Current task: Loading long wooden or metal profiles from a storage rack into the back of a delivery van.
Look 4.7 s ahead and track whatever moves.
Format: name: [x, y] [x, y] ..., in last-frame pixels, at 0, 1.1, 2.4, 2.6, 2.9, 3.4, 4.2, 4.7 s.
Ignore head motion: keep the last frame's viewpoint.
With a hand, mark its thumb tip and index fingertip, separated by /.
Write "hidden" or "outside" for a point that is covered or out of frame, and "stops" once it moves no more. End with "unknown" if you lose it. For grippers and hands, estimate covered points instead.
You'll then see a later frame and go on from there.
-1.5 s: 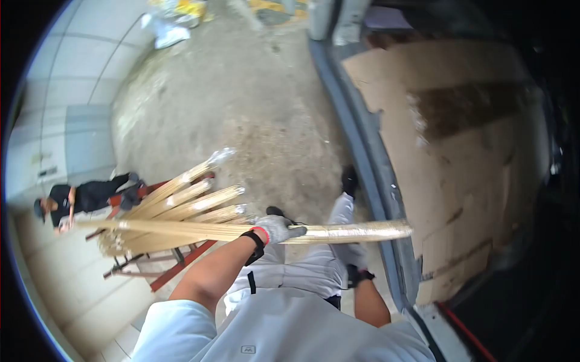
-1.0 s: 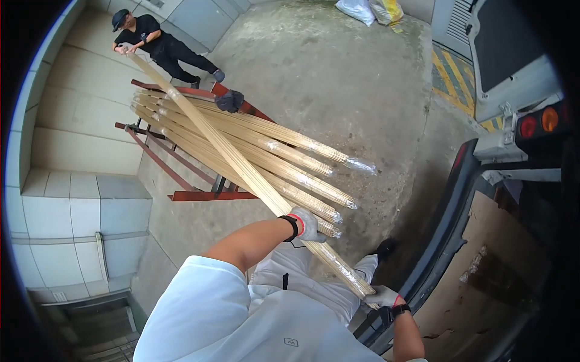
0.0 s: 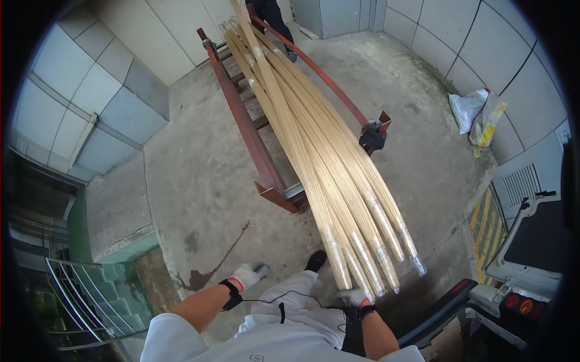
long bundle of golden strips: [289, 136] [307, 142] [307, 142] [307, 142] hidden hidden hidden hidden
left hand: [268, 268]/[267, 270] [270, 268]/[269, 271] [461, 354]/[453, 358] [462, 361]/outside outside [427, 357]/[433, 349] [428, 356]/[437, 355] [432, 357]/[440, 355]
right hand: [338, 293]/[341, 293] [396, 273]/[398, 268] outside outside outside outside [431, 361]/[437, 359] outside

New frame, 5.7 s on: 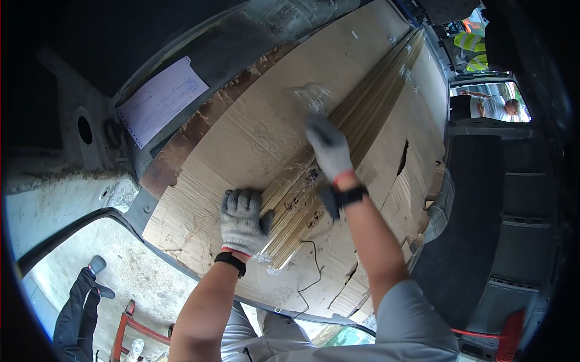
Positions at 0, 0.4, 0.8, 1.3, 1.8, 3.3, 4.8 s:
long bundle of golden strips: [344, 113] [344, 113] [347, 112] [346, 113] [342, 111] [348, 120] [356, 113]
clear plastic wrap scrap: [310, 98] [319, 110] stops
left hand: [270, 215]/[258, 196] [270, 219]/[252, 198] [279, 222]/[255, 191] [281, 224]/[262, 194] [292, 218]/[263, 182] [299, 225]/[274, 203] [291, 228]/[274, 205]
right hand: [310, 132]/[308, 121] [303, 220]/[311, 198] [303, 201]/[276, 174] [304, 203]/[277, 177] [292, 204]/[269, 176] [301, 209]/[285, 190] [309, 199]/[312, 170]

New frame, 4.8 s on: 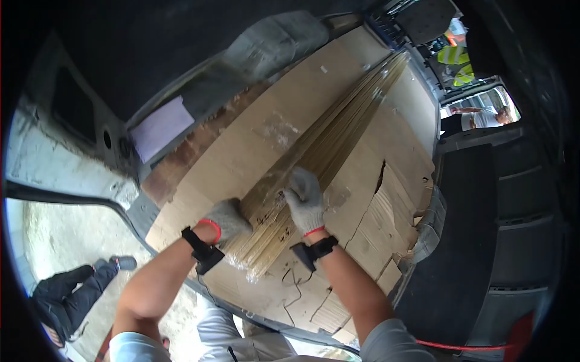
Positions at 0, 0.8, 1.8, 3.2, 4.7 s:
long bundle of golden strips: [317, 134] [334, 134] [369, 126] [221, 308] [154, 360]
left hand: [250, 229]/[241, 212] [286, 236]/[286, 238] [297, 271]/[290, 259] outside outside
right hand: [264, 203]/[264, 179] [280, 192]/[274, 196] [313, 182]/[308, 183] [233, 248]/[228, 249] [152, 334]/[155, 337]

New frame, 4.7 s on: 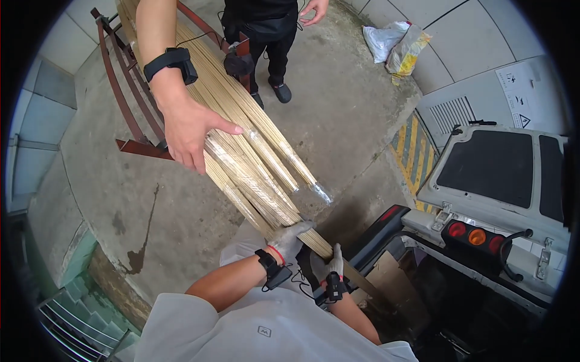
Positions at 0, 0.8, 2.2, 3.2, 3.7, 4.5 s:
long bundle of golden strips: [331, 255] [330, 259] [294, 248] [238, 228] [192, 157] [190, 102]
left hand: [307, 224]/[310, 220] [320, 206]/[320, 199] [326, 211]/[329, 214] [302, 219]/[304, 225] [249, 193]/[250, 192] [156, 244]/[164, 246]
right hand: [340, 249]/[330, 247] [376, 286]/[374, 284] [362, 274]/[357, 266] [355, 313]/[352, 300] [337, 319]/[335, 317] [297, 250]/[294, 243]

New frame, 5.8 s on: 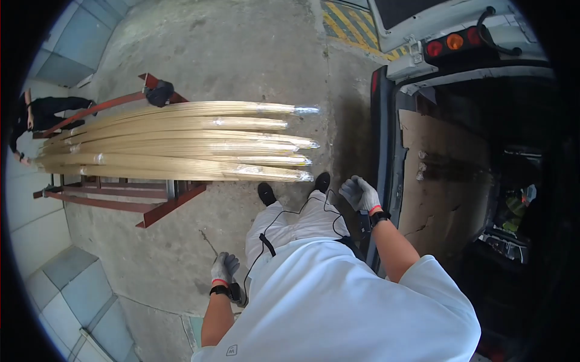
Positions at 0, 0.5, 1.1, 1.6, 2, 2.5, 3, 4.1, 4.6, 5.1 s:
long bundle of golden strips: [447, 159] [447, 159] [447, 159] [450, 159] [447, 160] [453, 166] [447, 168] [385, 161] [342, 134] [309, 142]
left hand: [222, 254]/[227, 254] [280, 194]/[277, 195] [421, 152]/[416, 144] [413, 159]/[413, 152] [413, 158]/[411, 152] [425, 165]/[420, 165] [412, 172]/[404, 169] [315, 200]/[315, 200] [284, 216]/[287, 212] [277, 216]/[280, 211]
right hand: [356, 178]/[350, 178] [413, 218]/[410, 216] [429, 179]/[426, 176] [428, 166]/[424, 164] [424, 152]/[419, 152] [427, 155]/[422, 155] [417, 158]/[412, 158] [408, 149]/[402, 148] [317, 127]/[307, 132] [288, 126]/[279, 127]

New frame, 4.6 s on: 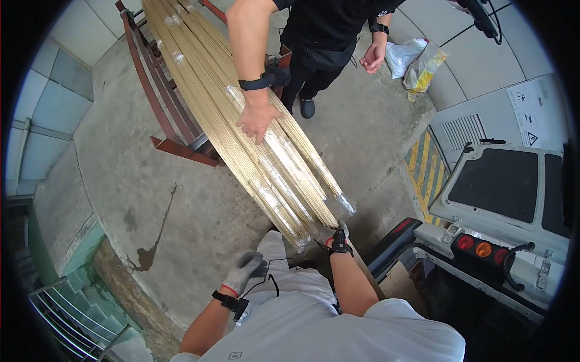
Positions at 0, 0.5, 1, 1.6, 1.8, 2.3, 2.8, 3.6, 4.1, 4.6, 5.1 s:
long bundle of golden strips: [343, 237] [316, 220] [358, 237] [358, 237] [358, 237] [358, 237] [358, 237] [345, 195] [334, 185] [302, 155] [309, 129]
left hand: [258, 260]/[262, 258] [254, 255]/[258, 252] [277, 240]/[277, 241] [356, 276]/[352, 269] [381, 276]/[387, 264] [372, 306]/[367, 304] [341, 264]/[337, 262] [364, 248]/[356, 254] [382, 234]/[381, 236] [365, 241]/[362, 241] [330, 273]/[323, 266]
right hand: [336, 219]/[326, 215] [322, 201]/[315, 194] [361, 257]/[349, 256] [377, 294]/[373, 290] [371, 299]/[368, 296] [364, 304]/[361, 301] [380, 294]/[377, 292] [390, 289]/[401, 284] [391, 299]/[396, 295] [373, 319]/[374, 307] [375, 322]/[379, 311]

